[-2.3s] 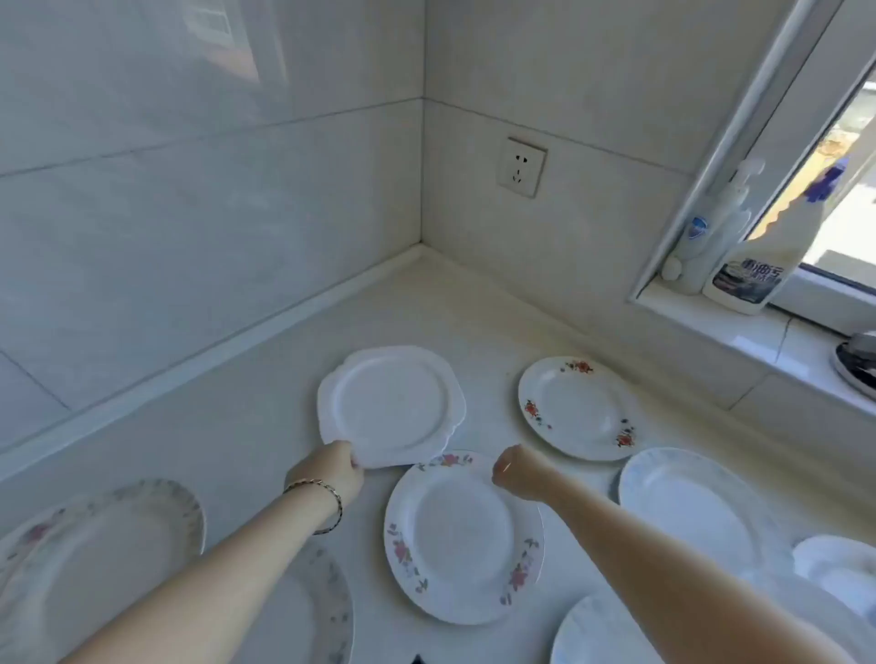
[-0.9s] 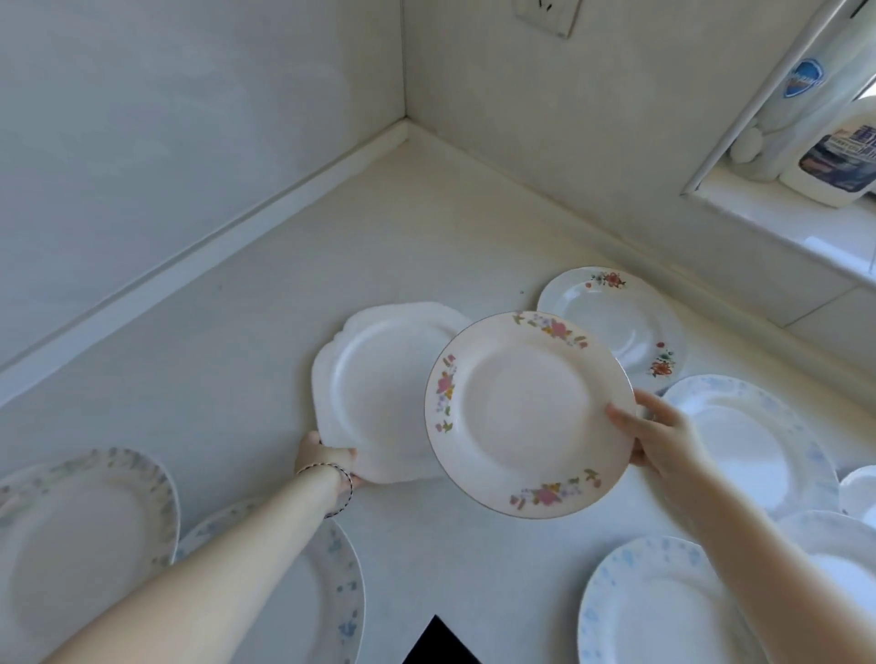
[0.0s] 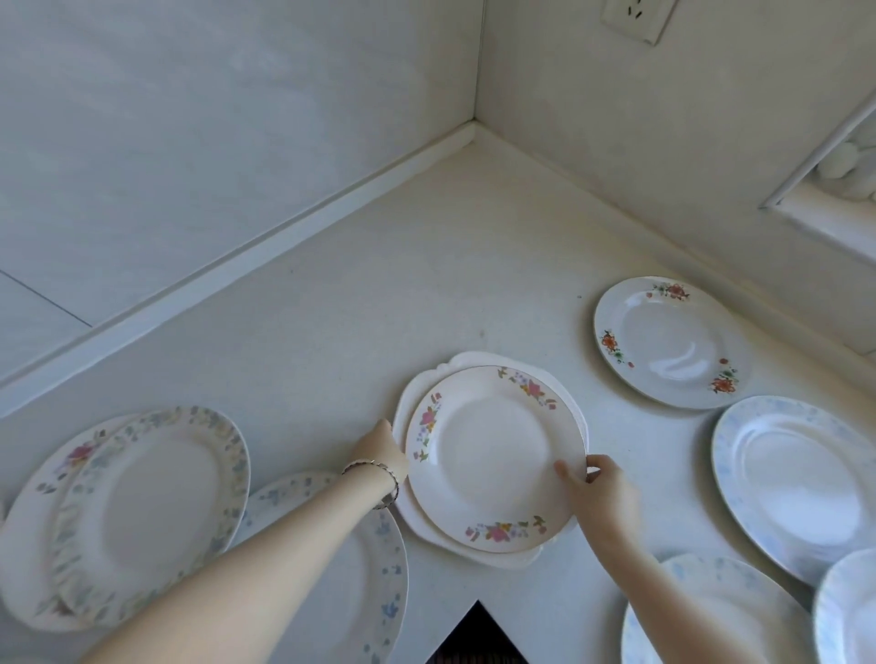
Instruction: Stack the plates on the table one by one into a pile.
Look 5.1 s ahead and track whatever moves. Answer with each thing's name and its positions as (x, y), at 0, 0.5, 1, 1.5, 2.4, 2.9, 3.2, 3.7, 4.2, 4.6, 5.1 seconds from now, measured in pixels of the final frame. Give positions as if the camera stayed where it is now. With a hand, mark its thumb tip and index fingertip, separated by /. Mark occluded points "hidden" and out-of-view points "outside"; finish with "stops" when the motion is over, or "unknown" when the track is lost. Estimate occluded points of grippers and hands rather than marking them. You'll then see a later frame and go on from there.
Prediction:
blue floral rimmed plate: (322, 582) (322, 582) (288, 611) (310, 609) (502, 482) (486, 480) (467, 523) (467, 523) hidden hidden hidden
green-blue leaf rimmed plate: (153, 509) (153, 509) (153, 509) (142, 514) (142, 514) (138, 515) (83, 505) (325, 472) (520, 501) (508, 485) (498, 476)
left hand: (389, 449)/(387, 438) (383, 471)/(388, 482) (228, 562)/(246, 508) (208, 540)/(219, 480) (212, 536)/(221, 485) (186, 596)/(201, 532) (95, 560)/(113, 508) (295, 507)/(342, 483) (412, 423)/(411, 459) (429, 439)/(396, 456) (415, 436)/(395, 450)
right hand: (562, 462)/(577, 462) (562, 467)/(584, 463) (386, 569)/(390, 581) (413, 529)/(417, 532) (581, 504)/(580, 510) (546, 490)/(582, 473) (438, 495)/(453, 453) (425, 404)/(407, 429) (593, 483)/(582, 481) (570, 477)/(591, 470) (562, 466)/(590, 448)

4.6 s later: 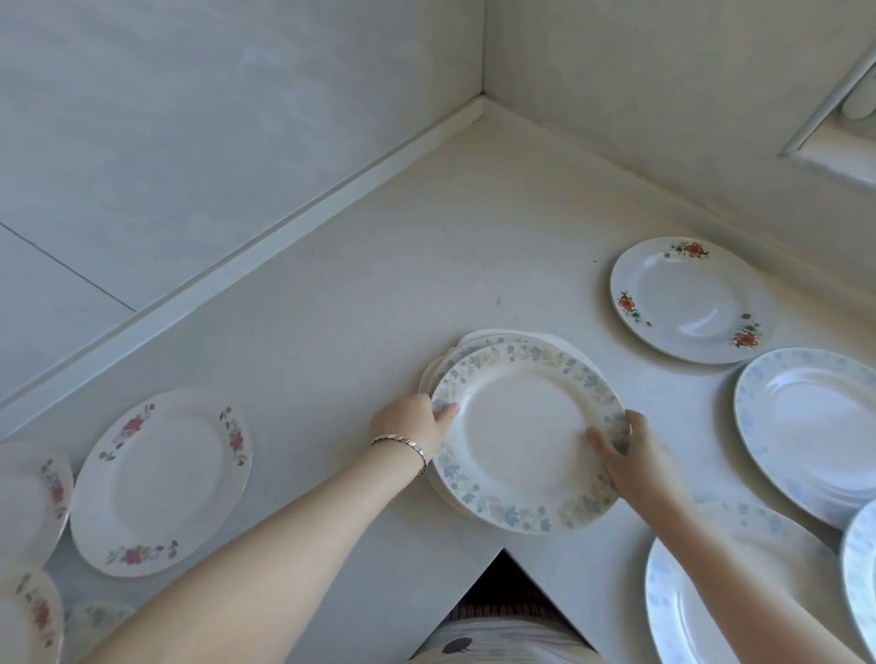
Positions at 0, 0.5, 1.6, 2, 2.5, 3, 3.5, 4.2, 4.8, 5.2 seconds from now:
pink floral plate: (162, 481) (162, 481) (162, 481) (142, 483) (317, 399) (540, 434) (521, 428) (518, 427) (518, 428) hidden
orange floral plate: (693, 298) (693, 298) (693, 298) (693, 298) (693, 298) (693, 298) (693, 298) (693, 298) (657, 312) (543, 410)
left hand: (451, 397)/(421, 416) (438, 396)/(419, 410) (303, 459)/(313, 461) (206, 508)/(213, 499) (282, 479)/(274, 459) (453, 447)/(446, 440) (438, 432)/(436, 428) (462, 423)/(447, 377) (466, 403)/(440, 354) (473, 384)/(453, 403)
right hand: (589, 427)/(610, 422) (581, 419)/(609, 403) (507, 400)/(515, 365) (378, 448)/(372, 438) (466, 350)/(446, 379) (601, 416)/(621, 410) (587, 409)/(611, 404) (687, 350)/(675, 365) (691, 377)/(700, 369) (634, 438)/(622, 422)

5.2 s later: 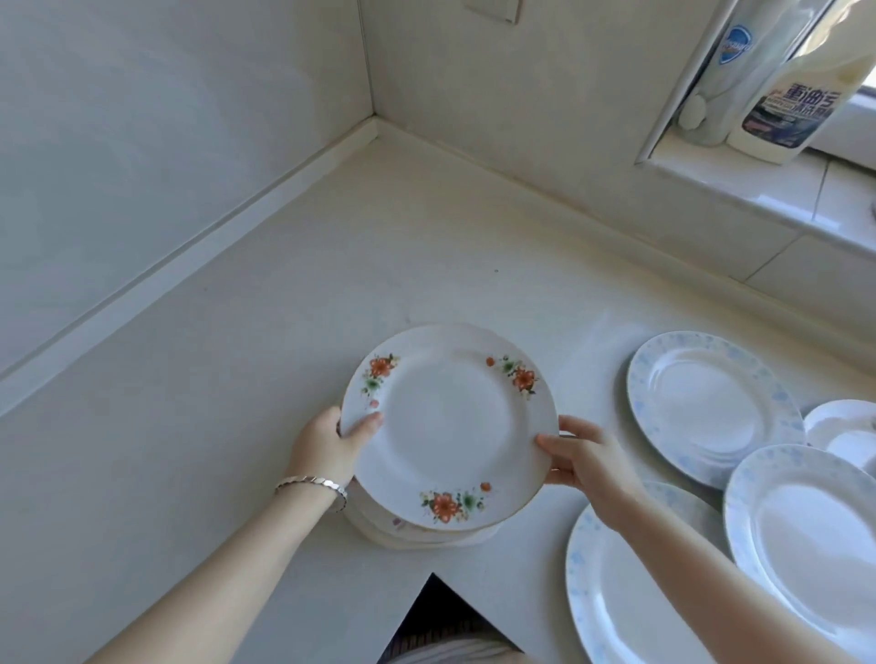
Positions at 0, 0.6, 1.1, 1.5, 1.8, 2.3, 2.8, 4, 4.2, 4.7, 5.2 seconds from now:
orange floral plate: (449, 427) (428, 454) (430, 443) (418, 440) (418, 440) (418, 440) hidden hidden hidden hidden hidden
blue floral rimmed plate: (814, 541) (814, 541) (814, 541) (814, 541) (856, 573) (740, 493) (471, 453) (421, 439) (421, 439) (421, 439) hidden
blue floral rimmed plate: (657, 589) (657, 589) (657, 589) (657, 589) (657, 589) (657, 589) (657, 589) (657, 589) (664, 610) (674, 587) (493, 426)
left hand: (378, 411)/(359, 434) (363, 444)/(332, 465) (364, 446)/(330, 405) (438, 454)/(466, 413) (467, 462)/(488, 424) (537, 420)/(511, 365) (390, 413)/(364, 437) (494, 449)/(492, 431) (591, 521)/(570, 507) (604, 492)/(607, 515) (393, 376)/(401, 389)
right hand: (535, 442)/(523, 428) (513, 470)/(517, 423) (495, 442)/(510, 414) (643, 459)/(617, 468) (779, 572)/(761, 561) (714, 567)/(714, 542) (540, 505)/(541, 468) (574, 462)/(570, 441) (678, 486)/(663, 472) (727, 494)/(704, 478) (589, 429)/(586, 434)

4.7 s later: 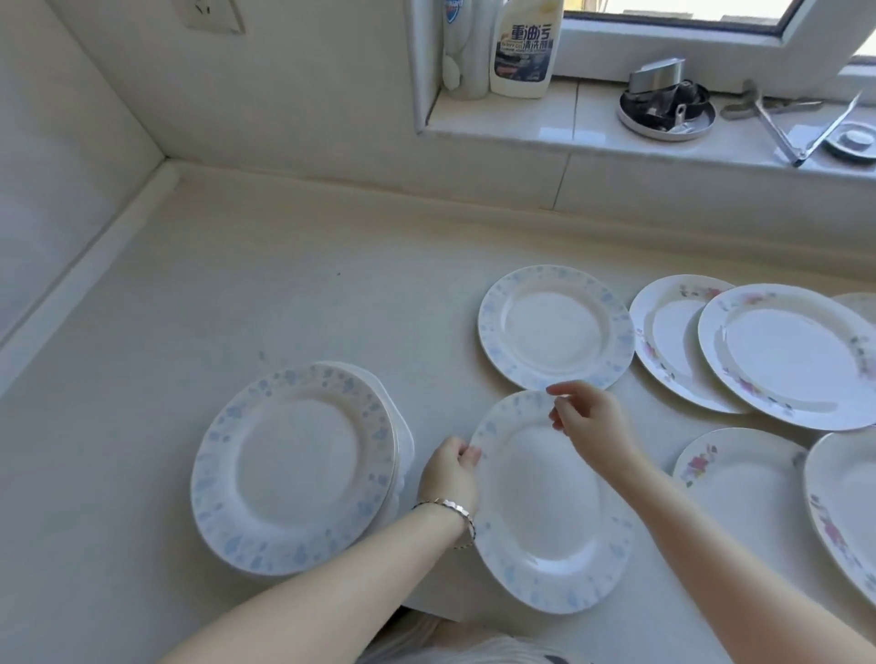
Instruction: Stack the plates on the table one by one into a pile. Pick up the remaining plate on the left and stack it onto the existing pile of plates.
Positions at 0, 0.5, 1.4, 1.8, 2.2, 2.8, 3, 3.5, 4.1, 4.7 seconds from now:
blue floral rimmed plate: (550, 500) (331, 432) (291, 471) (297, 470) (297, 470) hidden hidden hidden hidden hidden
blue floral rimmed plate: (556, 329) (556, 329) (556, 329) (551, 330) (405, 353) (292, 485) (296, 468) (318, 462) (331, 411) (331, 411)
left hand: (470, 444)/(468, 465) (222, 422)/(237, 432) (227, 461)/(183, 445) (227, 464)/(193, 446) (219, 408)/(242, 409) (196, 484)/(175, 532) (194, 474)/(175, 513) (190, 473)/(211, 466) outside outside
right hand: (564, 402)/(545, 396) (422, 397)/(428, 401) (443, 389)/(449, 400) (531, 379)/(528, 369) (462, 416)/(450, 394) (371, 444)/(397, 467) (375, 428)/(406, 447) (353, 389)/(352, 378) outside outside

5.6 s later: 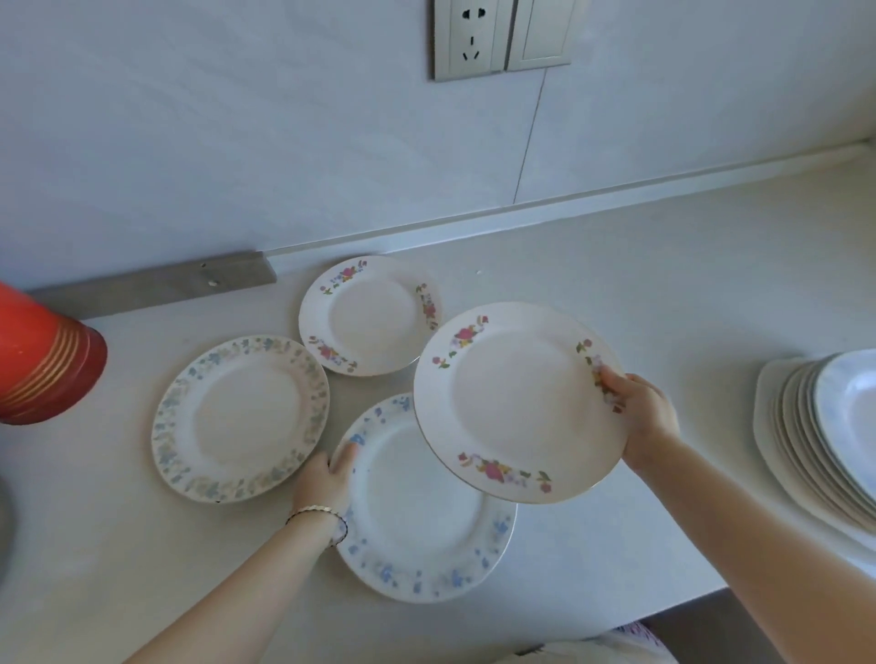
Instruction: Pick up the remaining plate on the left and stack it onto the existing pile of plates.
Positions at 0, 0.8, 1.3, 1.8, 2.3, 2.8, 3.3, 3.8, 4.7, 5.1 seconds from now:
pink floral plate: (523, 401) outside outside outside outside hidden hidden hidden hidden hidden
blue floral rimmed plate: (422, 500) (659, 365) (816, 371) (826, 365) (836, 382) outside outside outside outside outside
left hand: (359, 436)/(347, 477) (569, 341)/(592, 374) (728, 331)/(753, 373) (742, 312)/(763, 354) (757, 320)/(768, 359) (852, 384)/(827, 410) (843, 393)/(792, 402) (859, 404)/(821, 373) (576, 394)/(600, 394) (316, 476)/(320, 471)
right hand: (595, 369)/(609, 388) outside outside outside outside outside outside outside (711, 391)/(683, 386) (458, 411)/(447, 409)

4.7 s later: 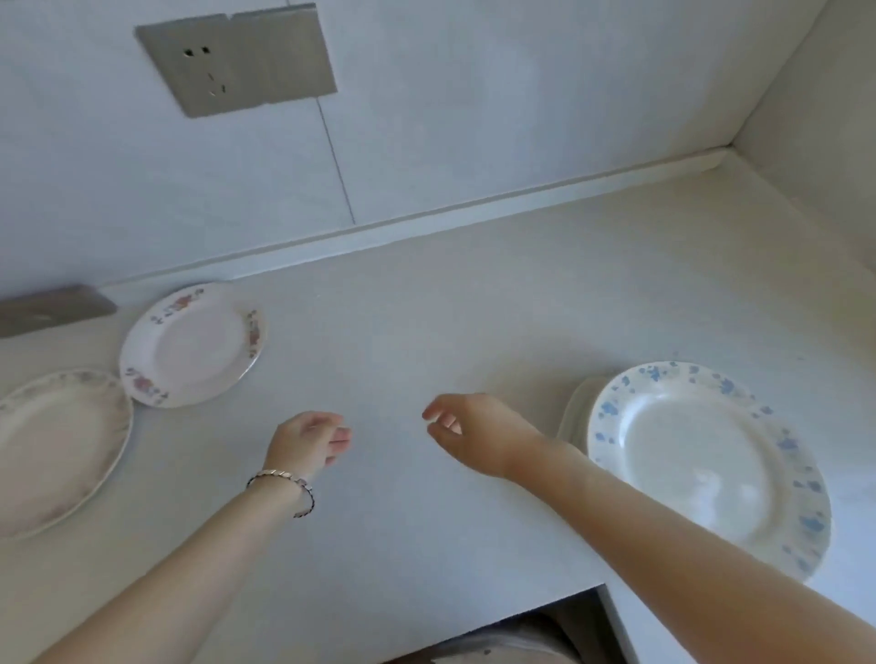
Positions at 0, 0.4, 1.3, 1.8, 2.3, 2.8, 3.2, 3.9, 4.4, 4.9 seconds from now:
green-blue leaf rimmed plate: (52, 452) (52, 452) (23, 458) (235, 395) (622, 428) (665, 461) (670, 471) hidden hidden hidden
pink floral plate: (192, 344) (192, 344) (224, 343) (430, 315) (806, 349) (865, 417) (829, 448) (694, 483) (660, 473) (664, 466)
left hand: (331, 425)/(343, 425) (75, 519)/(94, 512) (20, 509)/(12, 504) (172, 459)/(163, 446) (554, 449)/(566, 435) (601, 457)/(612, 448) (612, 458)/(587, 464) (631, 380)/(615, 370) (617, 383)/(618, 397) (606, 367)/(616, 397)
right hand: (430, 421)/(422, 415) (214, 447)/(219, 444) (215, 380)/(229, 373) (439, 378)/(442, 366) (849, 430)/(848, 422) outside outside (787, 555)/(776, 560) (853, 509)/(828, 508) (856, 517)/(794, 486)

